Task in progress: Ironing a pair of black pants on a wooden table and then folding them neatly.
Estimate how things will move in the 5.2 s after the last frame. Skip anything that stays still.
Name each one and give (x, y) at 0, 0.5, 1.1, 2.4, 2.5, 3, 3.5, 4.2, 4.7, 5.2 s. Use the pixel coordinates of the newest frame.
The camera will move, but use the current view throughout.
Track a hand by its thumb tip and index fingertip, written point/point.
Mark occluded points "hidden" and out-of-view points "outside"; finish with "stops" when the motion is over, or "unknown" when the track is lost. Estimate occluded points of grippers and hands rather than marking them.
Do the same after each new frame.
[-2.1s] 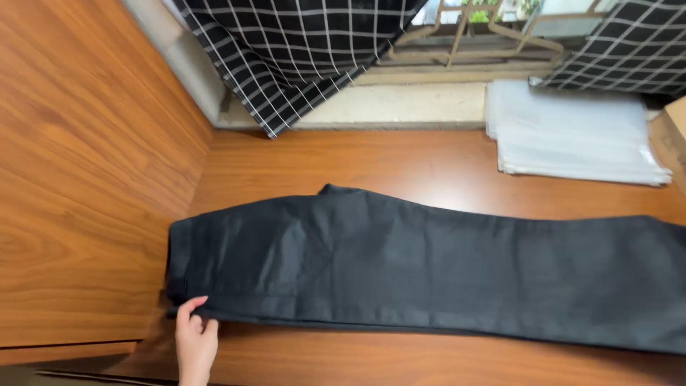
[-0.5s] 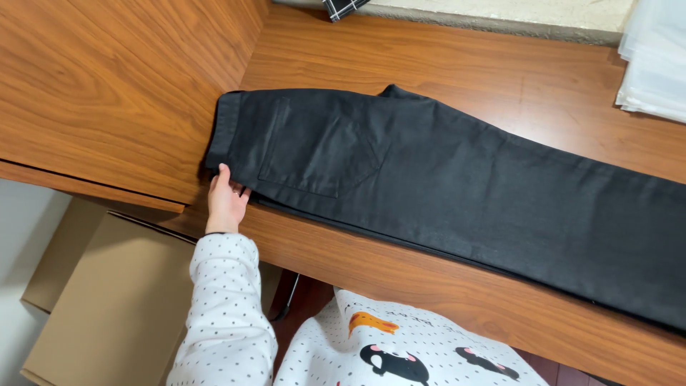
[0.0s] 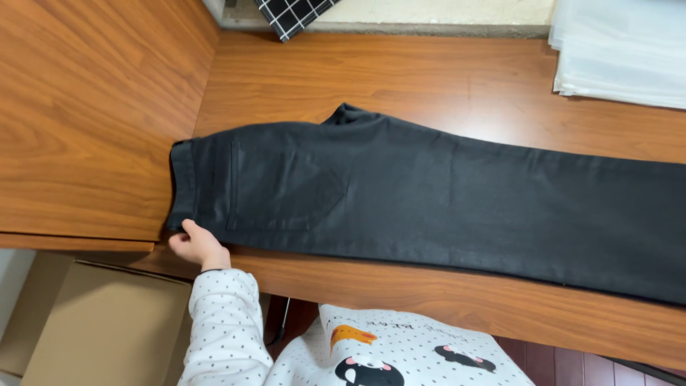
black pants: (439, 199) (435, 199) (400, 202) (431, 211) stops
left hand: (189, 222)/(185, 231) (199, 224)/(193, 226) (222, 241)/(224, 252) (352, 177)/(333, 139) (389, 168)/(388, 137) (407, 163)/(406, 134) (492, 230)/(501, 191) (476, 248)/(475, 210) (255, 220)/(235, 199) (290, 172)/(273, 143)

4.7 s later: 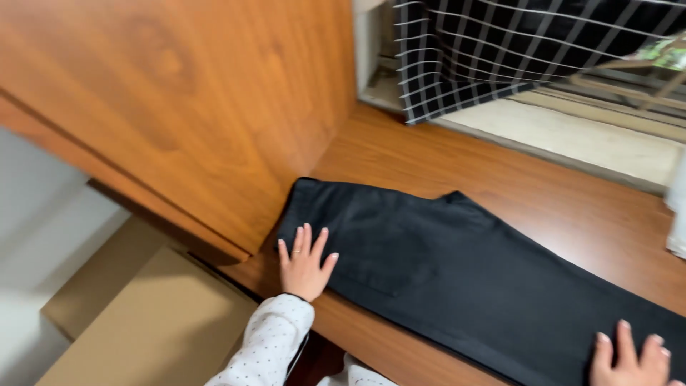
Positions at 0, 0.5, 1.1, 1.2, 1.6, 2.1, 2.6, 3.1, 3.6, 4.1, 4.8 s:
teal and white iron: outside outside outside outside outside outside outside (522, 333) (331, 230) (367, 236) (502, 295)
left hand: (337, 255)/(326, 230) (383, 224)/(378, 195) (437, 252)/(420, 211) (487, 274)/(477, 230) (563, 332)/(570, 300) (560, 326)/(566, 297) (531, 317)/(542, 311) (348, 277)/(348, 256) (317, 269)/(303, 247) (320, 274)/(304, 247) (465, 252)/(460, 226)
right hand: (605, 334)/(629, 321) (610, 339)/(630, 327) (585, 348)/(608, 331) (590, 364)/(611, 344) outside outside outside (522, 330)/(518, 328) (309, 218)/(317, 218) (347, 228)/(356, 227) (509, 278)/(520, 269)

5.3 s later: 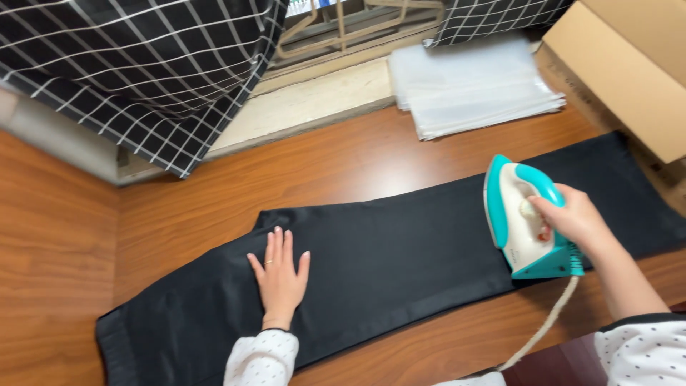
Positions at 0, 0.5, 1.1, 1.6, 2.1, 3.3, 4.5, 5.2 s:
teal and white iron: (527, 220) (634, 191) (654, 179) (599, 188) (435, 240) outside outside (481, 274)
left hand: (307, 255)/(288, 232) (309, 251)/(294, 231) (653, 192)/(627, 185) (624, 202)/(616, 205) (452, 256)/(453, 249) outside outside (327, 274)/(313, 255)
right hand: (533, 201)/(538, 209) (638, 173)/(637, 175) outside/(650, 209) outside/(643, 204) (559, 194)/(557, 202) (372, 233)/(377, 212) outside (493, 257)/(499, 266)

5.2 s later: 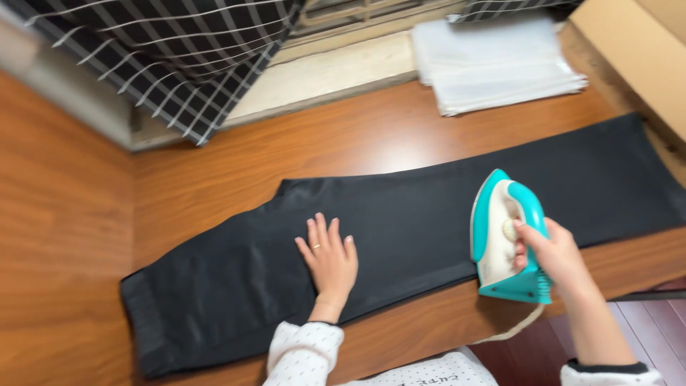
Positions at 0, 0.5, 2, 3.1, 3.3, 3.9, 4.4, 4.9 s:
teal and white iron: (507, 236) (666, 198) (585, 199) (263, 333) (211, 365) (294, 335) (605, 267) outside
left hand: (348, 239)/(335, 220) (346, 238)/(336, 221) (614, 211)/(599, 208) (286, 324)/(285, 316) (227, 361)/(233, 346) (341, 339)/(333, 324) (498, 304)/(500, 285) (393, 226)/(388, 217)
right hand: (516, 222)/(521, 232) (661, 187)/(674, 196) (678, 201)/(659, 201) (406, 240)/(410, 218) (408, 236)/(411, 216) (397, 276)/(376, 270) (598, 305)/(589, 279) outside

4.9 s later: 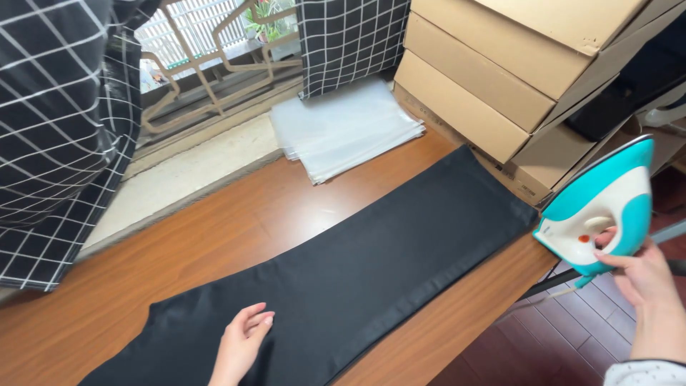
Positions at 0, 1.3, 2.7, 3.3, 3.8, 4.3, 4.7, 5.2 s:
black pants: (289, 320) (315, 299) (303, 309) (291, 315) stops
teal and white iron: (600, 209) hidden hidden (530, 218) stops
left hand: (270, 319)/(268, 307) (126, 373)/(111, 360) outside (282, 287)/(259, 267) (282, 288)/(259, 268) (293, 287)/(265, 266) (191, 345)/(162, 326) outside

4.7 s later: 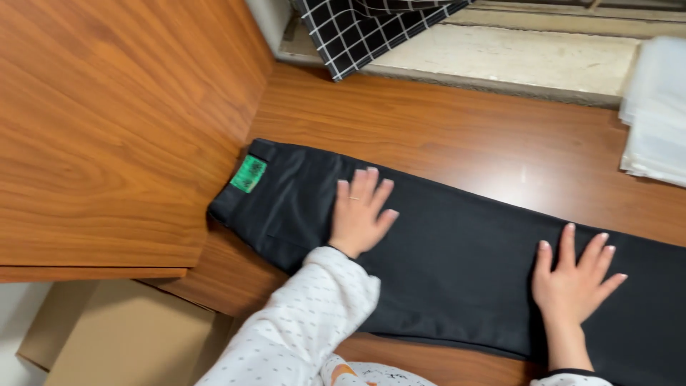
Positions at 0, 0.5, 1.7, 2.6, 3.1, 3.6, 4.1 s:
teal and white iron: outside outside outside outside (606, 358) (274, 200) (316, 211)
left hand: (394, 213)/(389, 182) (305, 200)/(277, 173) (577, 345)/(581, 292) (580, 278)/(587, 265) (308, 222)/(311, 208) (279, 236)/(260, 213) (282, 238)/(258, 213)
right hand: (544, 247)/(570, 228) (537, 254)/(562, 247) (611, 382)/(659, 383) outside outside/(632, 365) (261, 186)/(269, 183) (309, 192)/(319, 198)

